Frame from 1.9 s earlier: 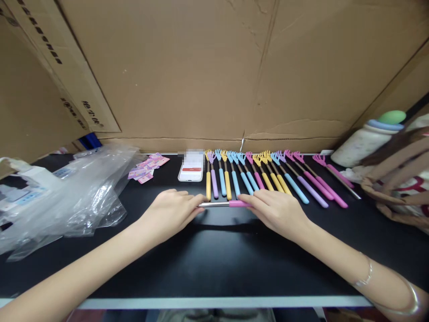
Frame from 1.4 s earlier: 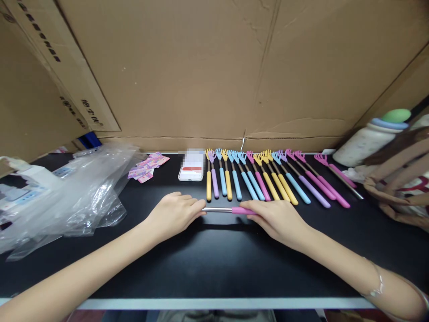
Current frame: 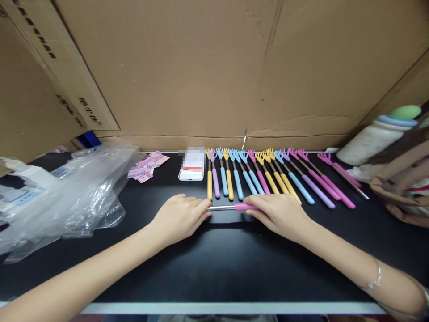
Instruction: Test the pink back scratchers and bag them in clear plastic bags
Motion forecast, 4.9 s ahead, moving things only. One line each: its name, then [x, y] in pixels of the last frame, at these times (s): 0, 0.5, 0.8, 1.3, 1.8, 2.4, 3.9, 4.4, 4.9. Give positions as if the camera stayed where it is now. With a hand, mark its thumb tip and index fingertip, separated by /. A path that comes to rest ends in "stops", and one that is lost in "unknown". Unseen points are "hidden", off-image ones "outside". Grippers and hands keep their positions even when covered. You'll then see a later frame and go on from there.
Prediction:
pink telescopic back scratcher: [229, 207] [232, 204] [234, 210] [235, 218] [234, 204] [238, 197] [245, 181] [247, 169] [241, 151]
left hand: [208, 210]/[203, 211] [205, 204]/[201, 204] [209, 211]/[203, 211] [213, 216]/[202, 217] [192, 205]/[183, 209] [164, 199]/[151, 207] [121, 177]/[120, 181] [100, 160]/[99, 156] [83, 144]/[80, 141]
right hand: [246, 209]/[248, 207] [254, 207]/[251, 202] [248, 213]/[245, 209] [245, 219]/[245, 219] [263, 205]/[267, 207] [300, 201]/[309, 211] [362, 191]/[349, 186] unknown

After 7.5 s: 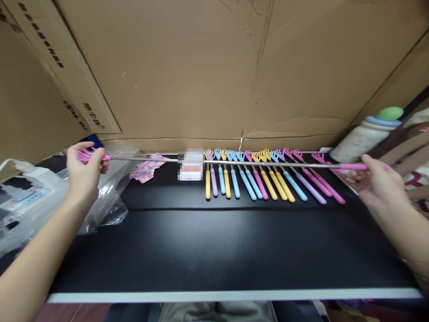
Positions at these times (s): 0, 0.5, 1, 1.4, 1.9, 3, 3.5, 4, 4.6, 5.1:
pink telescopic back scratcher: [232, 163] [231, 162] [229, 164] [230, 164] [229, 165] [234, 171] [238, 181] [236, 183] [235, 187] [235, 198]
left hand: [104, 153]/[90, 144] [99, 154]/[99, 146] [101, 158]/[97, 149] [98, 159]/[91, 151] [124, 159]/[116, 153] [149, 172]/[136, 162] [169, 185]/[163, 175] [171, 186]/[172, 175] [171, 193]/[172, 186] [185, 207]/[189, 200]
right hand: [356, 160]/[367, 165] [370, 160]/[369, 163] [361, 162]/[361, 165] [369, 156]/[365, 162] [344, 162]/[342, 162] [329, 170]/[330, 172] [305, 184]/[303, 182] [297, 187]/[294, 182] [294, 190]/[289, 186] [285, 197]/[280, 192]

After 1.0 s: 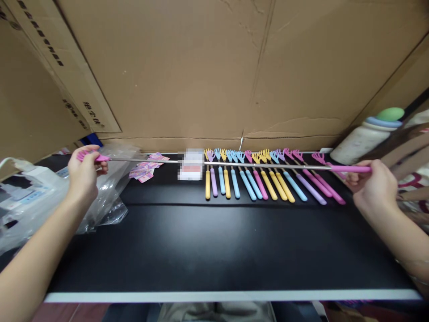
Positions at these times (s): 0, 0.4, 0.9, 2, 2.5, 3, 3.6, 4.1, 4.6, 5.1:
pink telescopic back scratcher: [229, 165] [230, 165] [229, 165] [234, 172] [238, 182] [236, 183] [235, 188] [235, 199] [232, 205] [231, 205]
left hand: [100, 157]/[97, 148] [97, 158]/[91, 150] [124, 159]/[116, 152] [148, 172]/[136, 161] [169, 185]/[162, 175] [171, 186]/[171, 174] [171, 193]/[171, 186] [184, 207]/[189, 200] [195, 211]/[203, 204] [194, 210]/[200, 201]
right hand: [362, 163]/[362, 166] [369, 157]/[366, 163] [345, 163]/[343, 163] [330, 170]/[330, 173] [306, 184]/[303, 183] [298, 188]/[294, 182] [294, 190]/[289, 186] [286, 198]/[280, 193] [273, 204]/[267, 199] [272, 206]/[266, 201]

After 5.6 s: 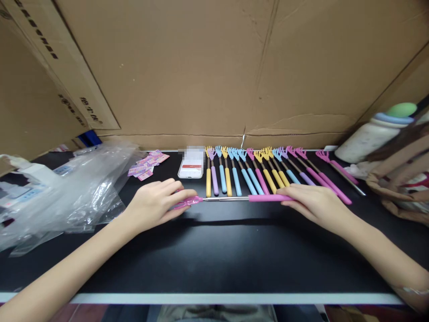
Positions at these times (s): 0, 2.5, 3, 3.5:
pink telescopic back scratcher: [235, 199] [237, 177] [229, 156] [231, 159]
left hand: [188, 202]/[193, 194] [93, 182]/[98, 174] [62, 146]/[57, 142] [82, 148]/[74, 148]

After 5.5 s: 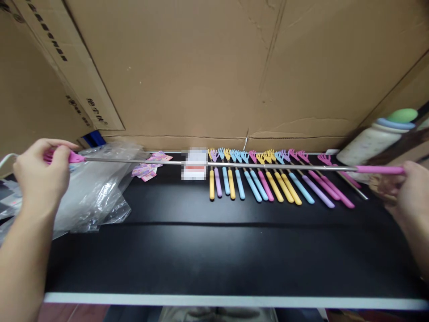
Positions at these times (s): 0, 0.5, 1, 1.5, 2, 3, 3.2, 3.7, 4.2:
pink telescopic back scratcher: [231, 165] [228, 168] [231, 182] [236, 192] [236, 194] [233, 206] [231, 207] [231, 205] [230, 194]
right hand: [395, 168]/[396, 177] [362, 166]/[354, 182] [322, 184]/[326, 198] [307, 196]/[311, 205] [301, 201]/[302, 207] [274, 210]/[271, 211] [272, 213]/[273, 214] [273, 212]/[278, 212] [271, 200]/[275, 201]

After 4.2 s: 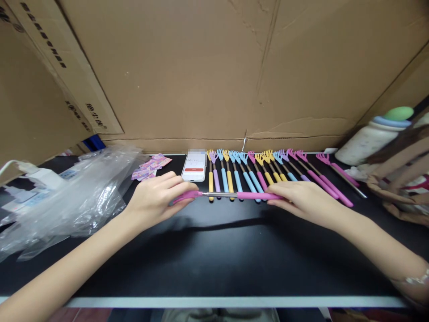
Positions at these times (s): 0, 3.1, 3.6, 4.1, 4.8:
pink telescopic back scratcher: [230, 195] [233, 209] stops

